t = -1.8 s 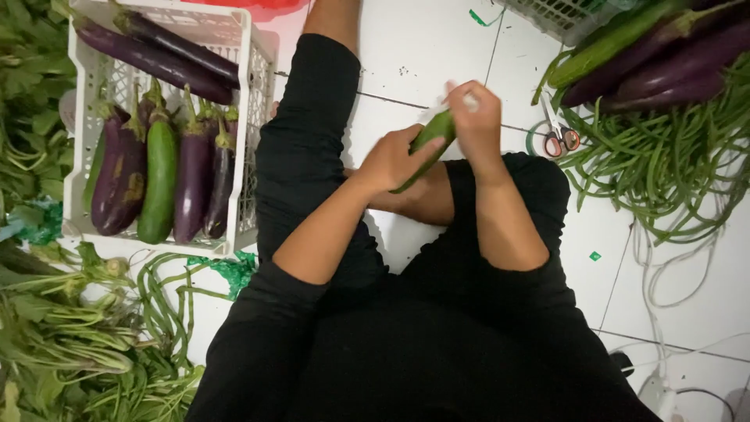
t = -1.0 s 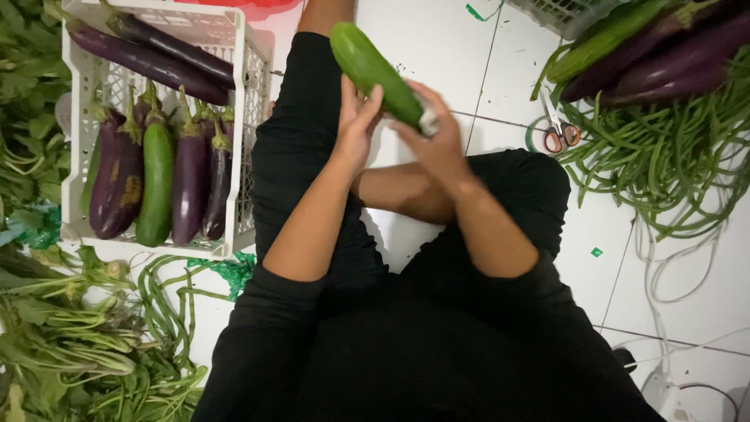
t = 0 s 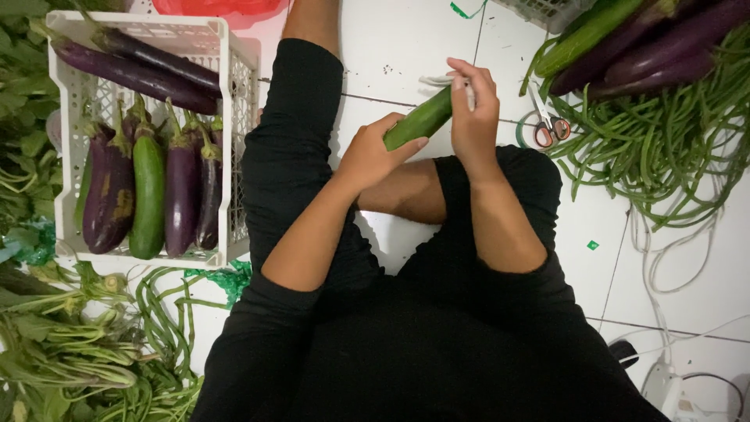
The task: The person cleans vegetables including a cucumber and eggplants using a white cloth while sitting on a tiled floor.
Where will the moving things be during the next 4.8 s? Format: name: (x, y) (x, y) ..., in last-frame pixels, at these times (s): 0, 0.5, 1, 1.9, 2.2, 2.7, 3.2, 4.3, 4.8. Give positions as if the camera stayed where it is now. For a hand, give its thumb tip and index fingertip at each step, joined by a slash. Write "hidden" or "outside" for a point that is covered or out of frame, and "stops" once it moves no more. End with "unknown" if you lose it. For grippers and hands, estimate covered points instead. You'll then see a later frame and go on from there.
green cucumber: (422, 118) (426, 124) (422, 120) (428, 103) (391, 99) (420, 134) (413, 132) (412, 157) (387, 128)
white cloth: (443, 82) (447, 90) (449, 52) (472, 82) (437, 96) (440, 101) (411, 111) (431, 108) (385, 91)
left hand: (424, 139)/(413, 140) (423, 143)/(419, 144) (400, 114)/(421, 137) (402, 123)/(401, 112) (370, 96)/(377, 75) (432, 141)/(428, 135) (421, 146)/(413, 144) (426, 133)/(432, 141) (381, 84)/(392, 73)
right hand: (458, 77)/(446, 63) (465, 75)/(449, 92) (454, 81)/(464, 45) (502, 63)/(483, 94) (443, 79)/(436, 106) (469, 81)/(423, 88) (420, 102)/(412, 107) (477, 92)/(435, 115) (398, 129)/(386, 82)

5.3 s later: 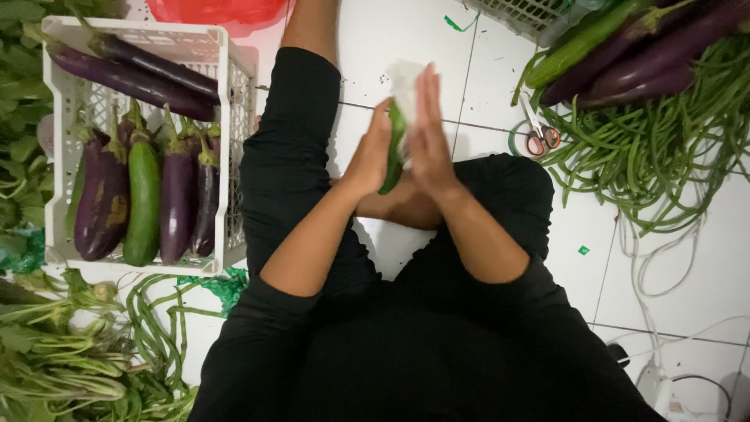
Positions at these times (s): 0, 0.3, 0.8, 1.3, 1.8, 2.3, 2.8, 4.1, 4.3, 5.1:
green cucumber: (394, 143) (385, 143) (373, 115) (394, 146) (397, 169) (353, 165) (207, 137) (142, 51) stops
white cloth: (404, 94) (384, 95) (388, 97) (409, 93) (414, 140) (350, 112) (548, 258) (604, 143) (615, 121) (569, 98)
long purple eggplant: (661, 54) (661, 54) (661, 54) (661, 54) (661, 54) (661, 54) (661, 54) (661, 54) (661, 54) (646, 58)
left hand: (385, 114)/(398, 95) (375, 112)/(392, 101) (359, 97)/(370, 75) (379, 112)/(411, 112) (413, 191)/(402, 140) (366, 159)/(361, 125) (211, 163)/(189, 126) (272, 75)/(266, 44) (271, 103)/(243, 73) (294, 127)/(271, 99)
right hand: (412, 123)/(428, 70) (396, 131)/(394, 80) (381, 131)/(400, 84) (422, 119)/(407, 86) (438, 114)/(415, 122) (378, 132)/(364, 100) (440, 180)/(418, 165) (441, 41)/(442, 28) (578, 36)/(587, 25) (600, 67)/(617, 89)

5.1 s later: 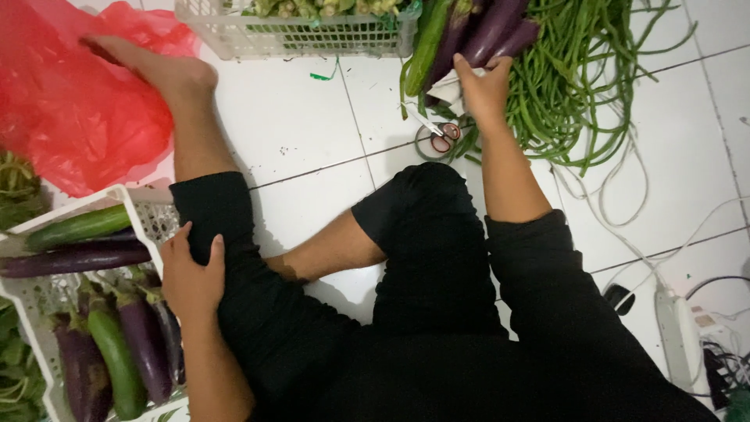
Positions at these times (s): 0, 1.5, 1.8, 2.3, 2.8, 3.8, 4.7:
white cloth: (451, 91) (378, 257) (358, 340) (485, 409) (426, 379) (260, 43) (159, 193)
long purple eggplant: (493, 32) (221, 287) (205, 336) (169, 374) (149, 409) (77, 316) (186, 172)
left hand: (217, 239)/(190, 224) (271, 258)/(273, 247) (237, 307)/(254, 270) (204, 340)/(234, 293) (187, 357)/(216, 316) (165, 253)/(186, 205) (232, 172)/(260, 154)
right hand: (460, 56)/(487, 65) (372, 255)/(368, 245) (350, 338)/(353, 321) (490, 402)/(492, 380) (444, 414)/(423, 332) (251, 17)/outside (210, 247)/(174, 238)

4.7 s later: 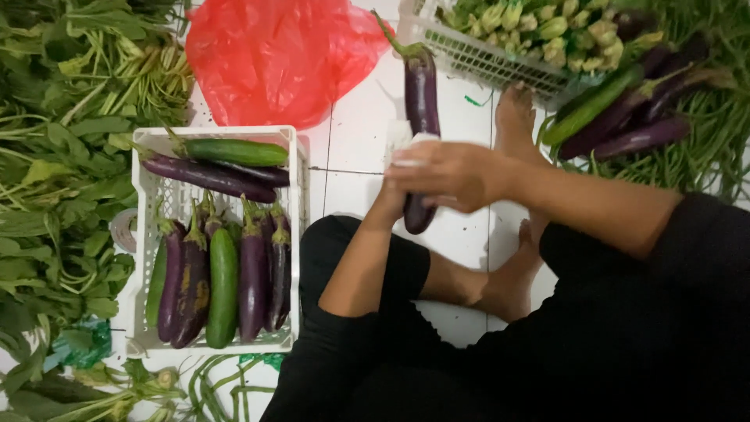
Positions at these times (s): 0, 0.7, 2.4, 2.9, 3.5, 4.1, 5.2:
white cloth: (402, 143) (438, 108) hidden hidden (680, 110) (525, 87) (486, 92)
long purple eggplant: (421, 135) (449, 162) hidden hidden (555, 171) (486, 136) (471, 139)
left hand: (429, 150)/(447, 144) (424, 151)/(460, 144) (513, 268)/(515, 234) (467, 265)/(433, 256) (415, 278)/(396, 268) (487, 160)/(479, 127) (484, 155)/(472, 148)
right hand: (420, 204)/(392, 185) (451, 118)/(438, 86) unknown

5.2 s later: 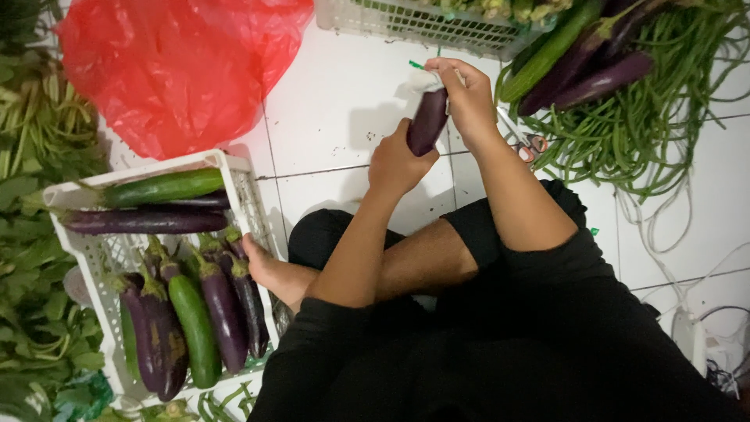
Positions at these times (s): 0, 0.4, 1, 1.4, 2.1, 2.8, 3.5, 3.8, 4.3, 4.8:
white cloth: (429, 80) (447, 90) (440, 95) (435, 100) (450, 86) (434, 88) (412, 86) (395, 92) (468, 73) (533, 38)
long purple eggplant: (422, 135) (431, 146) (420, 145) (415, 146) (423, 144) (418, 145) (415, 131) (398, 116) (428, 142) (437, 82)
left hand: (438, 153)/(425, 141) (451, 160)/(440, 149) (438, 160)/(424, 144) (429, 161)/(415, 145) (445, 158)/(438, 138) (446, 154)/(418, 138) (435, 145)/(415, 119) (429, 137)/(396, 95) (427, 165)/(432, 114) (432, 136)/(424, 130)
right hand: (442, 63)/(427, 67) (459, 78)/(439, 67) (446, 76)/(442, 83) (445, 79)/(433, 85) (458, 71)/(438, 62) (453, 72)/(434, 75) (431, 90)/(425, 45) (410, 111)/(413, 57) (476, 80)/(469, 68) (517, 42)/(521, 39)

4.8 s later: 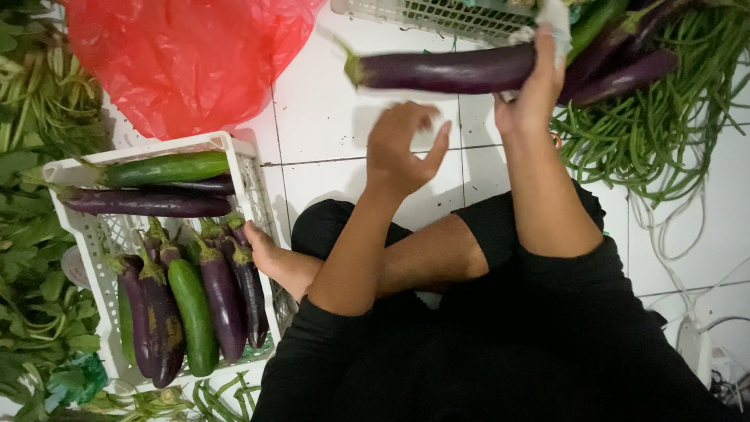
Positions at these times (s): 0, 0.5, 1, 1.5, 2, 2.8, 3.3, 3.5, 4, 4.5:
white cloth: (554, 26) (434, 90) (482, 52) (428, 66) (420, 90) (483, 99) (483, 97) (413, 132) (423, 103) (481, 69)
long purple eggplant: (451, 70) (339, 82) (437, 101) (425, 100) (414, 104) (450, 137) (445, 139) (408, 121) (419, 119) (431, 106)
left hand: (446, 124)/(438, 117) (380, 79)/(366, 67) (437, 109)/(436, 91) (421, 107)/(423, 103) (400, 100)/(417, 104) (436, 138)/(449, 136) (433, 132)/(445, 125) (396, 118)/(413, 98) (404, 109)/(421, 108) (414, 108)/(430, 93)
right hand: (538, 29)/(541, 28) (427, 79)/(447, 69) (488, 57)/(497, 18) (450, 80)/(450, 70) (439, 99)/(442, 86) (487, 93)/(476, 91) (477, 107)/(478, 96) (433, 141)/(441, 133) (443, 119)/(447, 100) (494, 59)/(480, 55)

